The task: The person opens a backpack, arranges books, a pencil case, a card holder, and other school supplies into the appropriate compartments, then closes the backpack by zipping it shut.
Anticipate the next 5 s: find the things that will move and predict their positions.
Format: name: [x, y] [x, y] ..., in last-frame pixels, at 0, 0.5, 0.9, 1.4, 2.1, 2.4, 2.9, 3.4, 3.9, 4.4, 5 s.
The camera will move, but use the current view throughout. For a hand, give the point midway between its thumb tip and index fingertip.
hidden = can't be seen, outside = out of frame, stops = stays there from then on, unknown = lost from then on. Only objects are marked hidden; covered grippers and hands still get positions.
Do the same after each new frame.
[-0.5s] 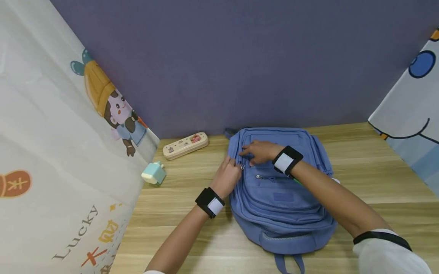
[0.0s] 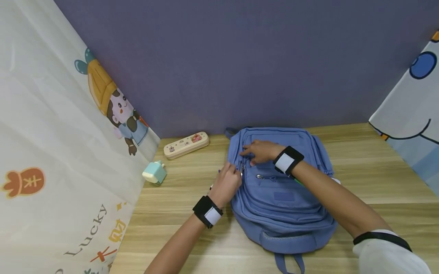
blue backpack: [283, 190] [282, 189] [281, 190] [280, 190] [275, 200] stops
left hand: [241, 177] [240, 186] [239, 189] [240, 196] [235, 208] [239, 215] [245, 223] [244, 223] [245, 219] [244, 213] [249, 221]
right hand: [246, 160] [246, 160] [246, 160] [246, 161] [242, 168] [242, 167] [242, 167] [245, 168] [248, 229] [248, 226] [254, 227]

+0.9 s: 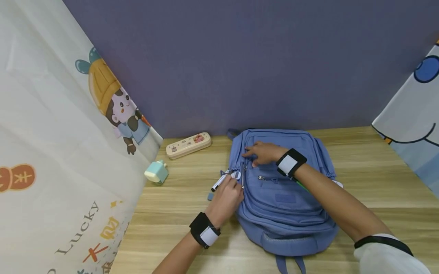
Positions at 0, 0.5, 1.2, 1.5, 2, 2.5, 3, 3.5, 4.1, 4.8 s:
blue backpack: [284, 192] [284, 192] [279, 202] stops
left hand: [243, 191] [243, 198] [238, 210] [242, 216] [248, 225] [248, 225] [249, 221] [247, 215] [252, 223] [251, 220]
right hand: [249, 162] [249, 162] [245, 169] [245, 169] [245, 169] [248, 169] [252, 231] [252, 228] [258, 229] [273, 232]

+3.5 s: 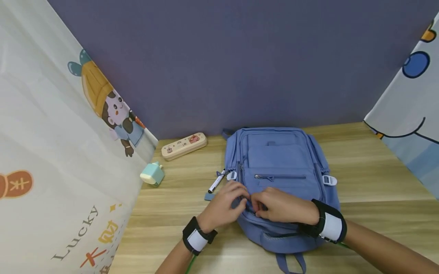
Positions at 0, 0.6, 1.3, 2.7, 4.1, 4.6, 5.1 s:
left hand: [251, 203] [256, 211] [255, 208] [253, 203] [251, 202] stops
right hand: [257, 215] [263, 215] [278, 217] [309, 218] [340, 212] [339, 199] [335, 192]

